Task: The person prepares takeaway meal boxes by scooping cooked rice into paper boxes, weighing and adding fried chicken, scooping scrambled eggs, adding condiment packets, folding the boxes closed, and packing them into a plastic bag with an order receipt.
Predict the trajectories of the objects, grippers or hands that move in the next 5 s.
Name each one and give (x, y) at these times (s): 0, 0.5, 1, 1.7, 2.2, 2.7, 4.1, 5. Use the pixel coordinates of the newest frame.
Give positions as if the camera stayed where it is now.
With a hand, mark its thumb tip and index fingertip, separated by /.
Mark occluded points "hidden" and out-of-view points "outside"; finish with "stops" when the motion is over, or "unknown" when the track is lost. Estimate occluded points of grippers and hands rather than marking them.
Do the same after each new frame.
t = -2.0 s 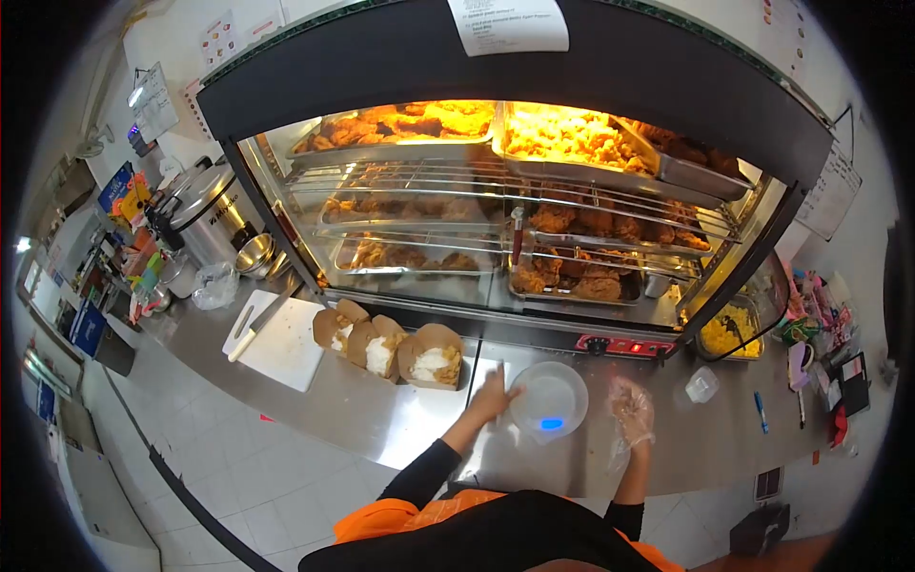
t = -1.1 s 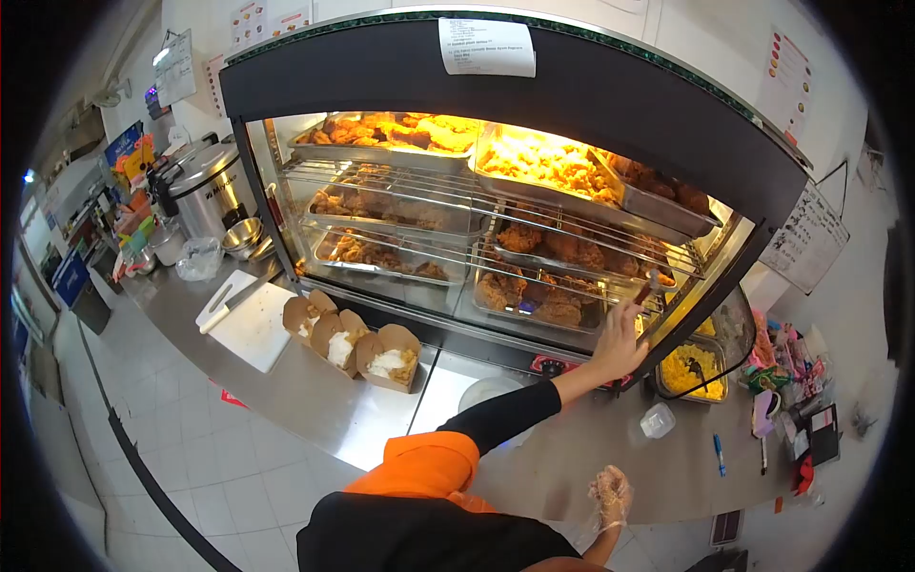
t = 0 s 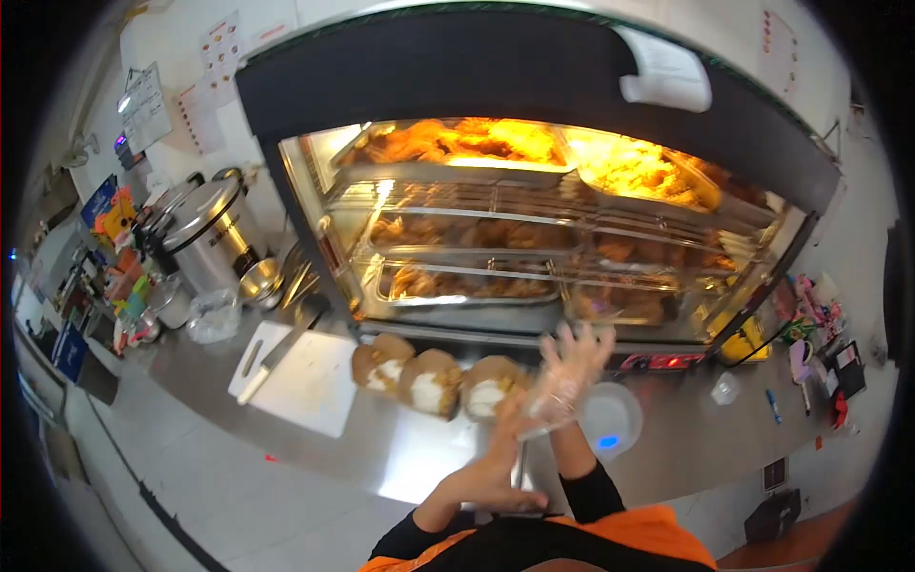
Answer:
printed order receipt: (665, 71) (665, 71) (665, 71) (665, 71) (665, 71) (664, 76) (845, 336) (863, 336)
brown paper meal box: (493, 390) (493, 390) (497, 385) (689, 427) (772, 422) (787, 408) (792, 368) (792, 368)
brown paper meal box: (432, 385) (432, 385) (432, 385) (615, 411) (740, 425) (756, 399) stops
brown paper meal box: (382, 366) (382, 366) (382, 366) (555, 376) (715, 417) (734, 407) stops
left hand: (537, 455)/(532, 410) (282, 324)/(246, 322) (355, 314)/(348, 318) (617, 388)/(589, 390) (739, 417)/(732, 415) (633, 138)/(618, 131) (824, 361)/(823, 346) (854, 363)/(843, 338)
right hand: (585, 347)/(606, 329) (297, 417)/(287, 378) (456, 390)/(471, 400) (673, 421)/(672, 440) (776, 416)/(782, 420) (784, 405)/(786, 406) (819, 355)/(815, 349) (848, 364)/(848, 341)

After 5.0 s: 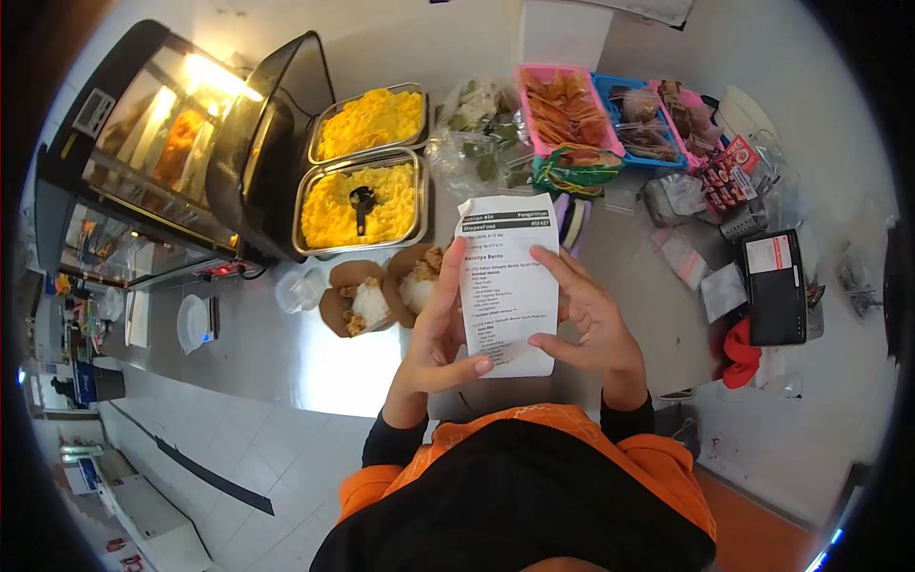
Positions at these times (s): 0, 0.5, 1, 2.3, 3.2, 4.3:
printed order receipt: (509, 286) (466, 242) (350, 328) (328, 332) (298, 354) (364, 311)
clear packet of brown sauce: hidden hidden (699, 150) (696, 76) (485, 261) (485, 261)
left hand: (496, 363)/(463, 245) (456, 273)/(413, 238) (373, 324)/(344, 310) (340, 340)/(304, 333) (301, 391)/(293, 330) (381, 327)/(313, 312)
right hand: (534, 340)/(531, 256) (678, 191)/(677, 189) (700, 147)/(704, 137) (699, 71)/(698, 79) (412, 252)/(387, 231) (665, 148)/(663, 141)

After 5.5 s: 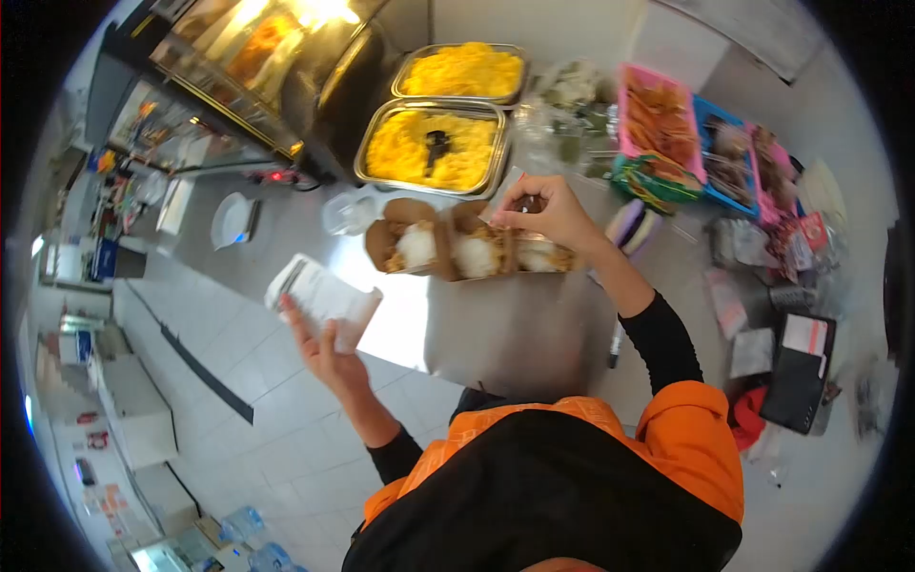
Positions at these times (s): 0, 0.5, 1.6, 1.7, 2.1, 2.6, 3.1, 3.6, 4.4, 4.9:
printed order receipt: (323, 300) (304, 272) (348, 222) (360, 223) (386, 217) (394, 211) (391, 212) (395, 212) (369, 220) (350, 269)
black serving spoon: (435, 149) (435, 149) (435, 149) (436, 149) (406, 110) (426, 146) (436, 130) (443, 146) (465, 128) (563, 241)
black mesh food cover: (336, 79) (336, 79) (336, 79) (336, 79) (347, 79) (319, 97) stops
clear packet of brown sauce: (518, 209) (413, 217) stops
left hand: (334, 323)/(285, 296) (263, 300)/(278, 259) (338, 209)/(351, 214) (362, 191)/(373, 209) (388, 179)/(397, 195) (390, 180)/(397, 196) (388, 180)/(397, 196) (389, 180)/(397, 196) (364, 197)/(372, 204) (331, 252)/(339, 253)
right hand: (498, 218)/(503, 216) (380, 202)/(376, 189) (427, 138)/(457, 118) (428, 152)/(460, 120) (417, 118)/(411, 104) (441, 146)/(428, 137) (427, 124)/(430, 128) (445, 153)/(447, 139) (476, 120)/(475, 128) (572, 229)/(564, 242)

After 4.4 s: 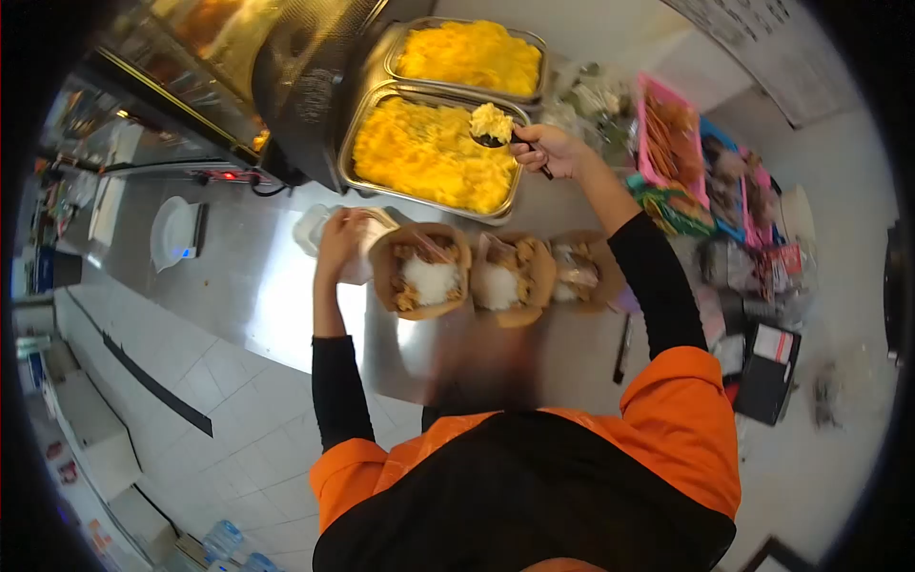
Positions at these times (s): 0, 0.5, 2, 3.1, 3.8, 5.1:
printed order receipt: (363, 240) (356, 313) (400, 216) hidden hidden hidden
black serving spoon: (505, 139) (621, 295) (470, 187) (482, 192) (518, 194) (493, 159)
left hand: (358, 212)/(364, 218) (329, 294)/(337, 292) (400, 190)/(402, 210) (401, 192)/(408, 214) stops
right hand: (516, 130)/(516, 140) (630, 284)/(620, 295) (492, 195)/(476, 180) (494, 206)/(498, 195) (542, 178)/(554, 191) (514, 176)/(508, 149)

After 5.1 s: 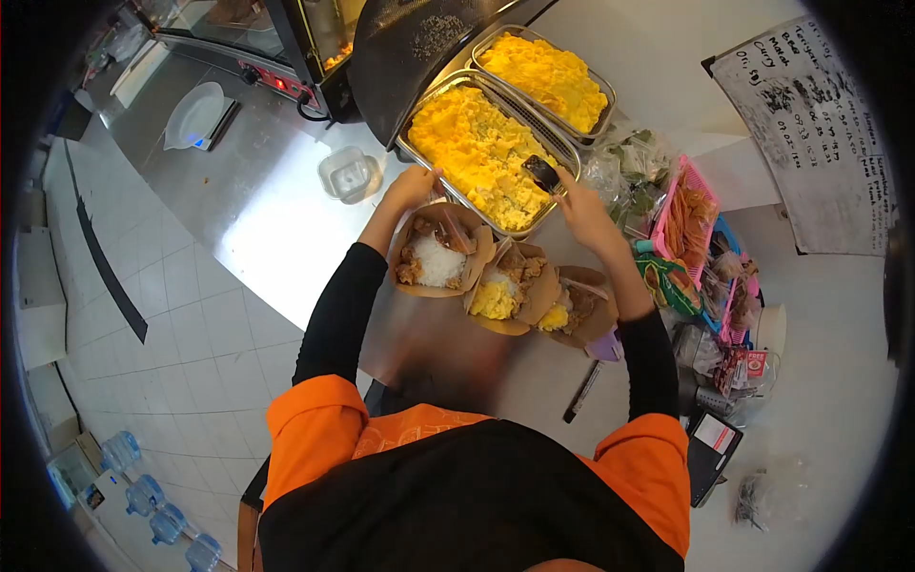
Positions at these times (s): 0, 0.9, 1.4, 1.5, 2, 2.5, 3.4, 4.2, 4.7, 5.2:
printed order receipt: hidden hidden hidden hidden (368, 231) (340, 253) (460, 385) (673, 466) (672, 370) (393, 304)
black serving spoon: (543, 176) (508, 216) (538, 201) (544, 205) (443, 244) (453, 253) (538, 180) stops
left hand: (441, 169)/(439, 194) (442, 165)/(436, 192) (441, 168)/(433, 191) (436, 169)/(424, 186) (350, 215)/(358, 211) (335, 252)/(328, 230) (454, 393)/(432, 356) (660, 494)/(695, 445) (651, 414)/(672, 342) (397, 341)/(330, 297)
right hand: (556, 199)/(558, 172) (538, 224)/(520, 203) (546, 207)/(539, 197) (554, 206)/(544, 199) (476, 271)/(456, 235) (485, 286)/(472, 247) (490, 436)/(528, 366) (646, 499)/(696, 447) (654, 454)/(670, 424) (626, 236)/(625, 191)

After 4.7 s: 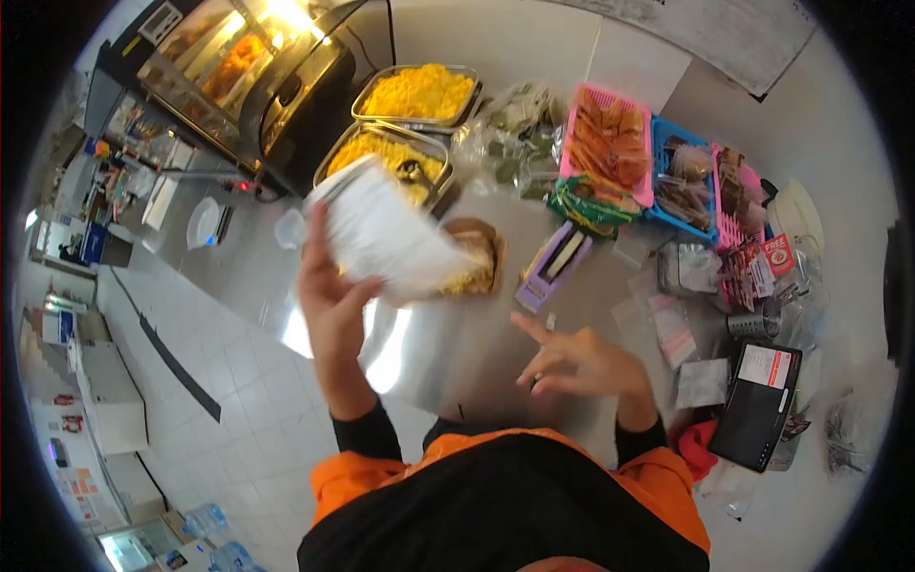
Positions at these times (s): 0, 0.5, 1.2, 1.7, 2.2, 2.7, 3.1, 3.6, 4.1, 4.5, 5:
printed order receipt: (383, 232) (272, 282) (267, 287) (255, 311) (246, 345) (248, 372) (354, 336) (572, 399) (531, 361) stops
white marker with black cap: (541, 352) (541, 352) (541, 352) (541, 352) (541, 352) (541, 352) (541, 352) (545, 339) (463, 363) (481, 370) (488, 366)
clear packet of green seaweed: hidden hidden (525, 186) (539, 151) (478, 225) (480, 238) stops
clear packet of green seaweed: hidden hidden hidden hidden (452, 214) (405, 248) stops
left hand: (382, 284)/(326, 203) (272, 299)/(239, 282) (271, 304)/(236, 289) (258, 330)/(223, 315) (252, 365)/(216, 350) (257, 391)/(220, 378) (355, 375)/(320, 328) (542, 364)/(546, 340) (475, 366)/(487, 361) (485, 369)/(484, 349) (493, 350)/(499, 344)
right hand: (538, 377)/(522, 323) (542, 184)/(519, 145) (505, 173)/(517, 162) (522, 140)/(529, 130) (439, 204)/(437, 188) (362, 220)/(360, 198) (367, 344)/(370, 303) (570, 414)/(586, 393) (519, 392)/(544, 350) (518, 395)/(546, 351) (518, 396)/(557, 343)

